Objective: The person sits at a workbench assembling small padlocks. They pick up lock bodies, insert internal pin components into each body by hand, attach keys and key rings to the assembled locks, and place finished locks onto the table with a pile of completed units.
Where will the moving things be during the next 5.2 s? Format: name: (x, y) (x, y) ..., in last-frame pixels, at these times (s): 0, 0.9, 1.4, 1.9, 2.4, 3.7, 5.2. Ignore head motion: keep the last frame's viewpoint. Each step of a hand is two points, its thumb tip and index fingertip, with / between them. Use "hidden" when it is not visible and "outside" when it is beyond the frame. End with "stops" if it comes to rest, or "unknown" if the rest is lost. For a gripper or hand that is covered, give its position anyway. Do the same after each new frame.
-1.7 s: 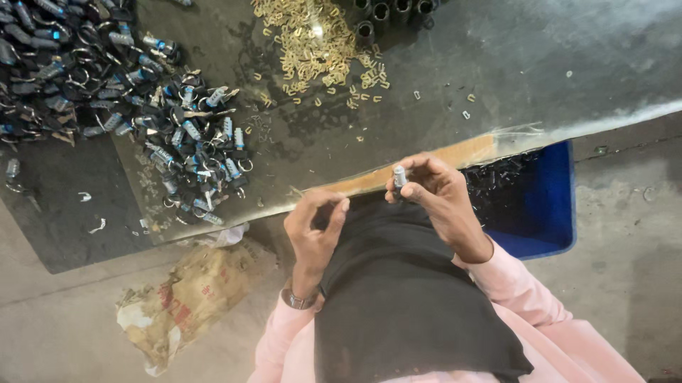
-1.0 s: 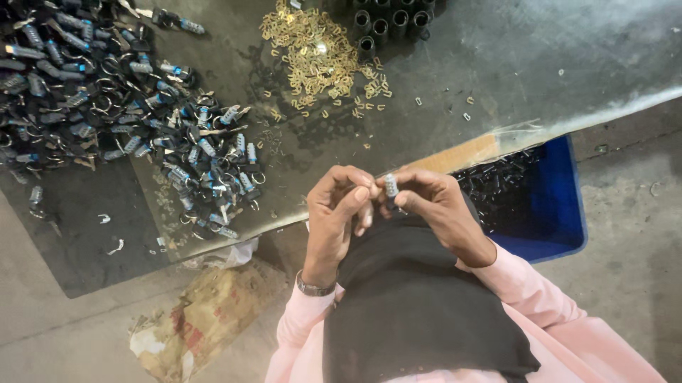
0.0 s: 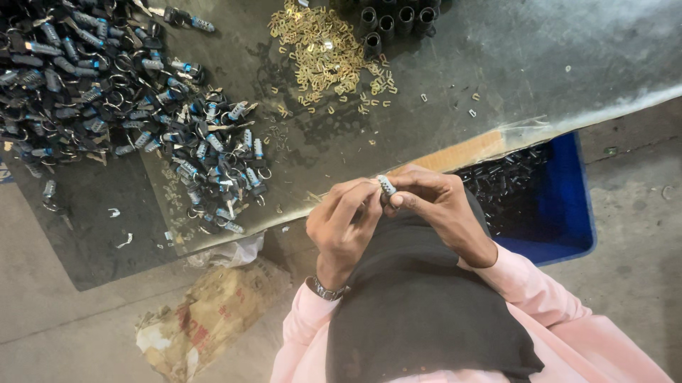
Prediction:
silver and blue lock cylinder with key: (387, 186) (368, 209) (356, 209) (392, 203) (412, 194) hidden hidden
silver and blue lock cylinder with key: (258, 149) (258, 149) (258, 149) (258, 149) (258, 149) (267, 149) (415, 180)
black tubular lock body: (426, 18) (426, 18) (454, 75) (444, 182) (433, 191) hidden hidden
left hand: (375, 189)/(370, 185) (376, 214)/(369, 201) (345, 219)/(357, 174) (385, 206)/(395, 201) (402, 202)/(393, 195) (272, 155)/(261, 159) (390, 191)/(386, 179)
right hand: (394, 199)/(383, 186) (423, 20)/(450, 1) (466, 83)/(484, 60) (470, 183)/(453, 167) (452, 171)/(443, 176) (426, 219)/(419, 199) (419, 191)/(413, 178)

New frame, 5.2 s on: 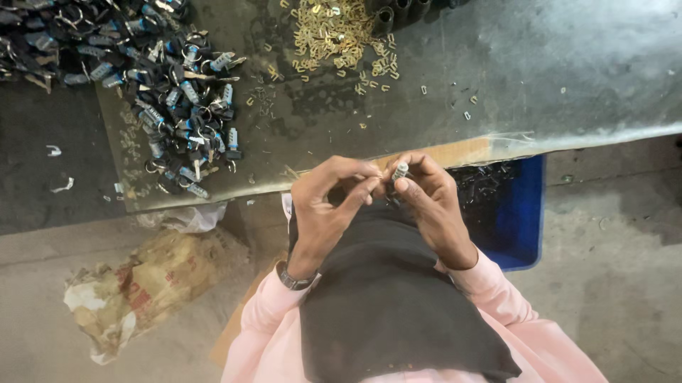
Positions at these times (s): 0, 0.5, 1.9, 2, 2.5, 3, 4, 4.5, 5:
silver and blue lock cylinder with key: (400, 172) (391, 175) (360, 161) (369, 173) (385, 185) hidden hidden hidden hidden
silver and blue lock cylinder with key: (227, 96) (227, 96) (227, 96) (227, 96) (227, 96) (227, 96) (238, 109) (427, 158) (426, 167)
black tubular lock body: hidden hidden (513, 1) (533, 48) (445, 179) (411, 194) hidden hidden hidden
left hand: (373, 180)/(372, 167) (378, 176)/(374, 170) (350, 174)/(368, 152) (356, 184)/(369, 157) (372, 191)/(381, 190) (386, 206)/(394, 191) (241, 108)/(222, 105) (377, 192)/(366, 159) (375, 165)/(355, 113)
right hand: (401, 185)/(397, 170) (395, 185)/(394, 176) (504, 2)/outside (534, 58)/(535, 47) (472, 164)/(454, 167) (419, 170)/(420, 183) (438, 210)/(435, 188) (427, 158)/(397, 159) (431, 171)/(412, 162)

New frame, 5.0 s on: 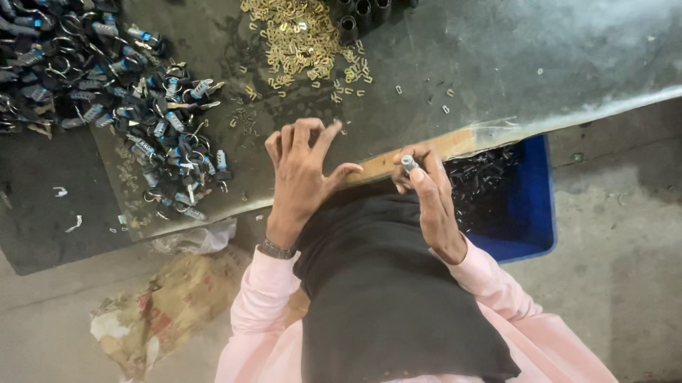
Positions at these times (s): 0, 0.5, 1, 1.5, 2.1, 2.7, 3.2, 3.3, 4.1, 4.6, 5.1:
silver and blue lock cylinder with key: (410, 165) (410, 166) (401, 178) (391, 173) (384, 176) (380, 184) (375, 203) (367, 209) (302, 171) (315, 178) (358, 185)
black tubular lock body: (347, 28) (347, 28) (347, 28) (347, 28) (347, 28) (347, 28) (347, 28) (347, 28) (360, 25) (382, 152) (383, 180)
left hand: (364, 168)/(337, 121) (368, 166)/(339, 109) (346, 197)/(341, 192) (355, 189)/(348, 182) (357, 185)/(354, 176) (364, 185)/(359, 178) (374, 206)/(378, 188) (369, 213)/(369, 193) (298, 183)/(315, 155) (316, 185)/(328, 182) (357, 190)/(353, 184)
right hand: (417, 168)/(398, 162) (418, 172)/(405, 169) (394, 184)/(387, 167) (388, 187)/(388, 173) (380, 196)/(393, 179) (382, 199)/(387, 186) (377, 223)/(389, 206) (376, 224)/(382, 207) (358, 40)/(366, 16) (384, 160)/(376, 140) (410, 155)/(406, 159)

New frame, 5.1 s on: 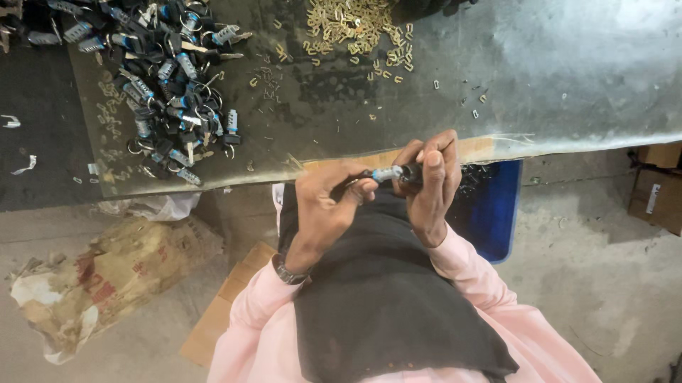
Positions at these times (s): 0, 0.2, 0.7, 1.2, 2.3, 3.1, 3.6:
silver and blue lock cylinder with key: (225, 34) (225, 34) (225, 34) (223, 34) (441, 169) (411, 155) (393, 169)
left hand: (375, 179)/(370, 173) (379, 187)/(374, 183) (398, 209)/(403, 177) (227, 48)/(214, 27) (371, 178)/(360, 137) (372, 163)/(370, 155) (374, 168)/(372, 160)
right hand: (438, 153)/(428, 156) (429, 150)/(429, 160) (444, 176)/(440, 185) (458, 199)/(459, 189) (428, 180)/(414, 179) (417, 166)/(396, 156) (392, 183)/(391, 171)

